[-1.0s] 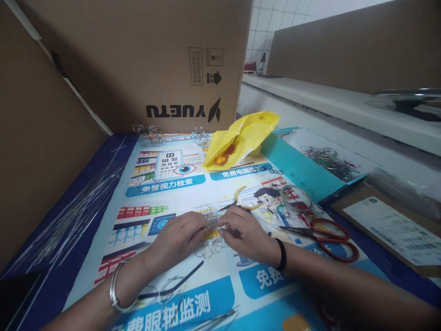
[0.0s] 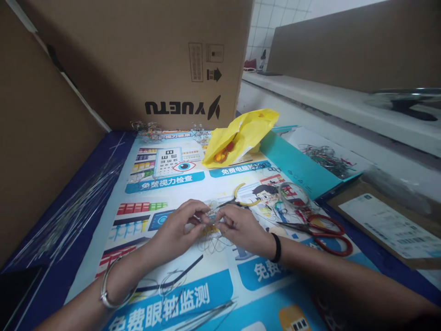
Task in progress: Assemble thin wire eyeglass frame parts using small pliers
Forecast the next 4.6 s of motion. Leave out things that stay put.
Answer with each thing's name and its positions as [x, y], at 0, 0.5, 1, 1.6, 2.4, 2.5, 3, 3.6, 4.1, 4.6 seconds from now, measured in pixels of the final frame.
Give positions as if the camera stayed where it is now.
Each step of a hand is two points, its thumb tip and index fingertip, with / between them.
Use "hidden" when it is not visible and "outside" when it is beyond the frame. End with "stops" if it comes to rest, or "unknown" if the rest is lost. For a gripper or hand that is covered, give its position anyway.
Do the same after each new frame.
small silver wire frame assembly: [212, 228] [213, 228] [212, 227] [211, 223] [214, 230] [214, 231] [204, 219] [200, 217] [204, 217] [204, 211]
left hand: [201, 225]/[211, 211] [207, 232]/[214, 221] [209, 230]/[216, 217] [203, 224]/[218, 207] [208, 230]/[215, 233] [209, 229]/[213, 232] [189, 216]/[208, 215] [189, 213]/[193, 221] [197, 215]/[195, 221] [194, 210]/[194, 208]
right hand: [220, 225]/[218, 223] [222, 223]/[219, 224] [219, 228]/[216, 228] [218, 227]/[214, 222] [215, 229]/[218, 223] [216, 228]/[217, 224] [222, 216]/[224, 217] [223, 218]/[222, 219] [220, 214]/[221, 216] [209, 235]/[218, 224]

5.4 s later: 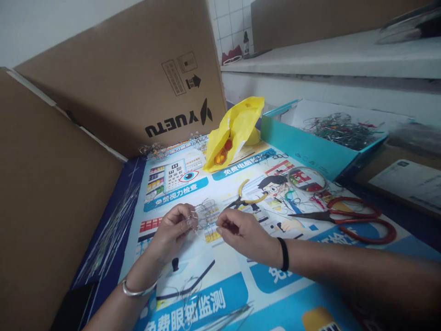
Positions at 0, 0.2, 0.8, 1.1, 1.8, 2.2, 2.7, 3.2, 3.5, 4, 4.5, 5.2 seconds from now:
small silver wire frame assembly: [205, 219] [200, 220] [203, 228] [205, 233] [208, 232] [205, 234] [204, 231] [207, 229] [207, 230] [208, 229] [208, 228] [212, 227]
left hand: [194, 221]/[188, 220] [186, 221]/[178, 221] [191, 230]/[183, 228] [195, 233]/[189, 231] [196, 239]/[191, 236] [195, 239]/[188, 236] [196, 233]/[190, 231] [200, 232]/[194, 231] [201, 232]/[194, 231] [200, 229]/[194, 228] [202, 231]/[195, 229] [202, 227]/[197, 227]
right hand: [222, 230]/[221, 231] [223, 228]/[222, 228] [219, 238]/[214, 210] [221, 246]/[205, 219] [220, 254]/[203, 219] [222, 250]/[207, 223] [220, 231]/[214, 219] [223, 224]/[225, 220] [225, 224]/[216, 225] [218, 227]/[219, 224] [221, 232]/[221, 230] [218, 243]/[212, 210]

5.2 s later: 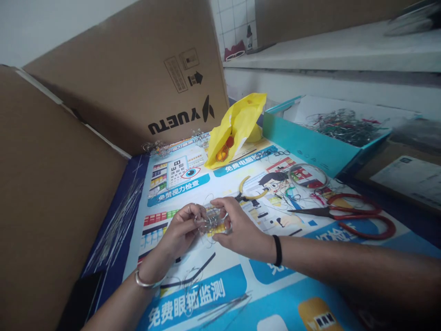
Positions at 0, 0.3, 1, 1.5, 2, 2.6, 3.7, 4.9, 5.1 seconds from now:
right hand: [218, 236]/[212, 205] [219, 234]/[211, 202] [218, 229]/[215, 222] [218, 227]/[218, 216] [220, 228]/[216, 211] [219, 231]/[211, 218] [219, 230]/[215, 222] stops

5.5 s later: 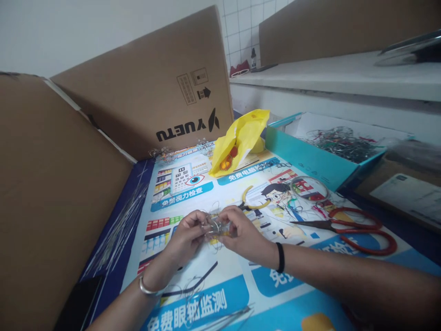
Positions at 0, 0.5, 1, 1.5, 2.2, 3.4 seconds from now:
small silver wire frame assembly: [215, 226] [199, 229] [204, 234] [207, 234] [204, 232] [204, 226]
left hand: [210, 228]/[204, 227] [195, 231]/[201, 234] [197, 233]/[209, 238] [198, 235]/[208, 240] [192, 234]/[205, 226] [198, 232]/[204, 221]
right hand: [223, 237]/[218, 224] [212, 242]/[208, 209] [196, 244]/[192, 225] [204, 240]/[196, 221] [203, 261]/[196, 217] [212, 223]/[209, 225]

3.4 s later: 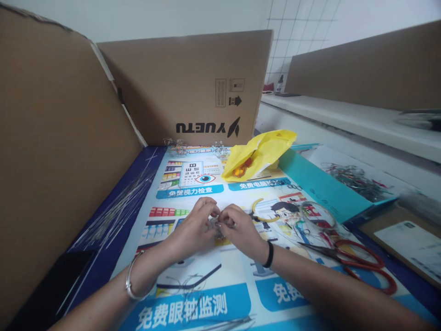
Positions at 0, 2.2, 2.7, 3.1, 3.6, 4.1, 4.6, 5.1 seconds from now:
small silver wire frame assembly: [217, 224] [205, 171] [210, 173] stops
right hand: [223, 224]/[222, 225] [206, 174]/[209, 171] [225, 177]/[219, 169] [228, 180]/[221, 175] [220, 177]/[217, 176] [218, 174]/[216, 170] [218, 176]/[219, 176] [219, 178]/[220, 177]

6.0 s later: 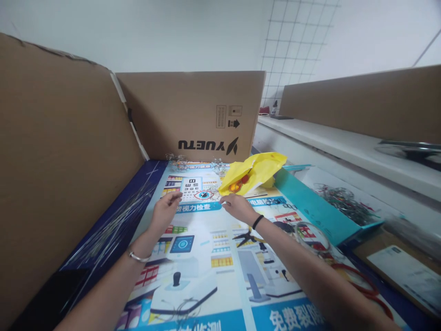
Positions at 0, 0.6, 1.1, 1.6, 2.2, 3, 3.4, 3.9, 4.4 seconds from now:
small silver wire frame assembly: [204, 196] [204, 196] [213, 200] [214, 200] [216, 209] stops
left hand: [180, 199]/[182, 195] [187, 208]/[190, 205] [209, 201]/[210, 198] [209, 199]/[211, 201] [207, 209]/[207, 212] [214, 217]/[213, 214] [209, 215]/[210, 209] [209, 213]/[210, 202] [210, 213]/[216, 203]
right hand: [226, 205]/[220, 204] [225, 209]/[219, 204] [224, 212]/[220, 212] [223, 213]/[220, 215] [224, 211]/[220, 198] [220, 213]/[216, 206] [220, 214]/[217, 205] [223, 214]/[221, 214] [226, 214]/[222, 215]

